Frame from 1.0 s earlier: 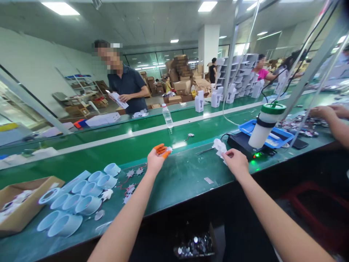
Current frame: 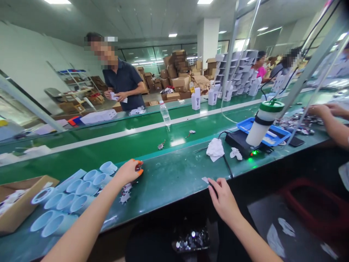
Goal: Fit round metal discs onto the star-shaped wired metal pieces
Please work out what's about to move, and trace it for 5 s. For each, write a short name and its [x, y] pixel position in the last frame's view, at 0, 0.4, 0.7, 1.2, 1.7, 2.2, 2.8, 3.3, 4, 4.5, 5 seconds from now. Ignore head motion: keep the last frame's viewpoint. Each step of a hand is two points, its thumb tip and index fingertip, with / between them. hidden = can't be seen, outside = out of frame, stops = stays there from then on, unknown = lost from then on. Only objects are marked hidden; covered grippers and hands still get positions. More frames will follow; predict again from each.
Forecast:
star-shaped wired metal piece: [139, 167] [169, 182] [169, 189] [171, 189] [174, 192] [177, 196] stops
small flat metal blade: [206, 180] [208, 184] [208, 185] [207, 191] [183, 198] stops
left hand: [143, 170]/[144, 165] [165, 186]/[166, 178] [164, 195]/[167, 184] [169, 194]/[175, 189] [172, 196]/[177, 190] [175, 197]/[180, 193] [174, 197]/[179, 192] [174, 196]/[178, 190] [174, 195]/[177, 189] [174, 195]/[178, 189] [174, 195]/[180, 193]
right hand: [210, 188]/[207, 179] [212, 187]/[210, 185] [210, 185]/[211, 186] [208, 194]/[209, 193] [184, 199]/[185, 200] [180, 199]/[181, 200] [180, 200]/[180, 200] [183, 197]/[182, 198] [180, 196]/[180, 196] [179, 197]/[179, 197] [180, 199]/[180, 199]

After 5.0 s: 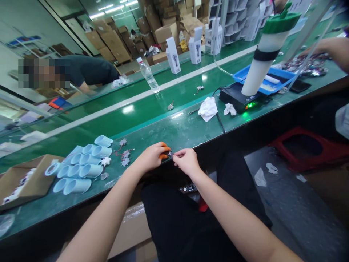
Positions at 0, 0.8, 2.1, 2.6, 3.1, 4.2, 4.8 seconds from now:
star-shaped wired metal piece: [170, 154] [162, 154] [167, 155] [151, 109] [158, 106] stops
star-shaped wired metal piece: [125, 162] [125, 162] [125, 162] [125, 162] [125, 162] [158, 149] [161, 151]
small flat metal blade: [173, 155] [184, 143] [194, 119] stops
left hand: [166, 155]/[173, 153] [141, 166]/[149, 156] [169, 159]/[169, 146] [154, 112]/[152, 106] [117, 164]/[115, 160] [162, 152]/[156, 147] [161, 156]/[163, 147]
right hand: [173, 157]/[173, 157] [186, 146]/[187, 146] [196, 121]/[198, 121] stops

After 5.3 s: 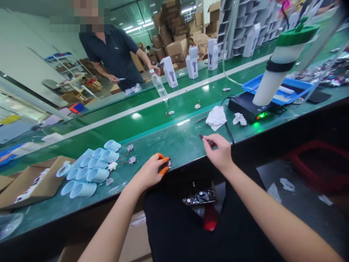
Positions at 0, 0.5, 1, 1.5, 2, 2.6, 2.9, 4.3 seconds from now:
small flat metal blade: [201, 136] [176, 170] stops
right hand: [203, 142]/[202, 141] [176, 170]/[178, 172] [175, 171]/[177, 172] [177, 172]/[176, 172] [174, 170]/[177, 171] [175, 170]/[177, 172] [173, 170]/[177, 171] [171, 171]/[177, 172]

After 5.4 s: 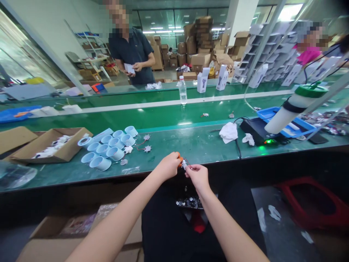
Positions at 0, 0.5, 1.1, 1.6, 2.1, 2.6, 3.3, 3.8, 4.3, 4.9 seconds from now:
small flat metal blade: [186, 167] [185, 168] [192, 168] [186, 174] [188, 174] [188, 176] [189, 174] [188, 174] [188, 176] [187, 178]
round metal disc: hidden hidden [173, 153] [180, 170] [182, 171] [183, 172] [184, 172] [183, 173] [183, 175] [184, 181]
left hand: [178, 164]/[182, 166] [179, 158]/[183, 159] [171, 152]/[173, 155] [178, 173]/[179, 169] [179, 175]/[181, 169] [180, 174]/[180, 165] [184, 175]/[184, 166] [185, 173]/[179, 166] [185, 174]/[179, 169] [185, 177]/[185, 171]
right hand: [184, 167]/[186, 168] [184, 167]/[187, 168] [192, 168]/[194, 170] [188, 175]/[189, 176] [190, 175]/[190, 177] [190, 176]/[191, 178] [190, 177]/[191, 177] [191, 178]/[190, 178] stops

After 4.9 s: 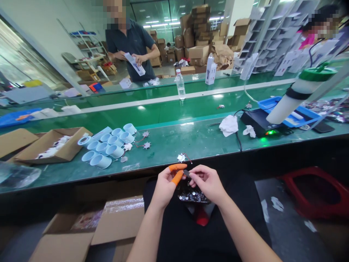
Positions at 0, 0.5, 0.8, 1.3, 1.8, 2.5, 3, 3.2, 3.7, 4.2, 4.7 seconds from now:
small flat metal blade: [187, 172] [186, 174] [187, 173] [189, 173] [189, 174] [189, 174] [192, 172] [190, 162] [183, 158] stops
round metal disc: [184, 175] [184, 175] [183, 175] [183, 173] [183, 173] [184, 172] [181, 171] [172, 170] [170, 186] stops
left hand: [184, 171]/[184, 166] [185, 172]/[183, 166] [185, 173]/[184, 164] [182, 177]/[184, 164] [185, 177]/[186, 167] [185, 175]/[185, 166] [182, 173]/[181, 164] [175, 173]/[173, 164] [172, 188]/[171, 178] stops
right hand: [189, 174]/[189, 174] [189, 175]/[189, 174] [189, 174]/[189, 173] [191, 174]/[191, 173] [191, 175]/[191, 175] [192, 175]/[192, 175] [194, 172]/[194, 172] [192, 162]/[193, 162] [183, 157]/[186, 157] stops

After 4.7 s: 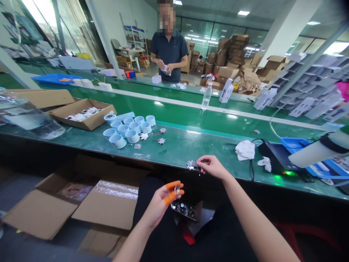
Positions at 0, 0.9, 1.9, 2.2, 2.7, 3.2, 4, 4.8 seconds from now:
star-shaped wired metal piece: [190, 165] [190, 165] [190, 165] [190, 165] [193, 164] [196, 130] [201, 120] [201, 120]
star-shaped wired metal piece: [161, 140] [161, 140] [161, 140] [161, 140] [161, 140] [161, 140] [161, 140] [187, 161]
small flat metal blade: [195, 164] [195, 163] [223, 150] stops
round metal disc: [177, 190] [178, 189] [183, 197] hidden hidden hidden hidden hidden
left hand: [179, 193]/[179, 182] [179, 192]/[180, 181] [184, 196]/[186, 187] [189, 199]/[190, 188] [195, 169]/[196, 153] [198, 133]/[198, 125] [166, 131]/[166, 128] [190, 165]/[188, 152]
right hand: [196, 163]/[197, 164] [196, 164]/[197, 166] [226, 150]/[227, 150] [226, 150]/[227, 151] [226, 150]/[225, 152] stops

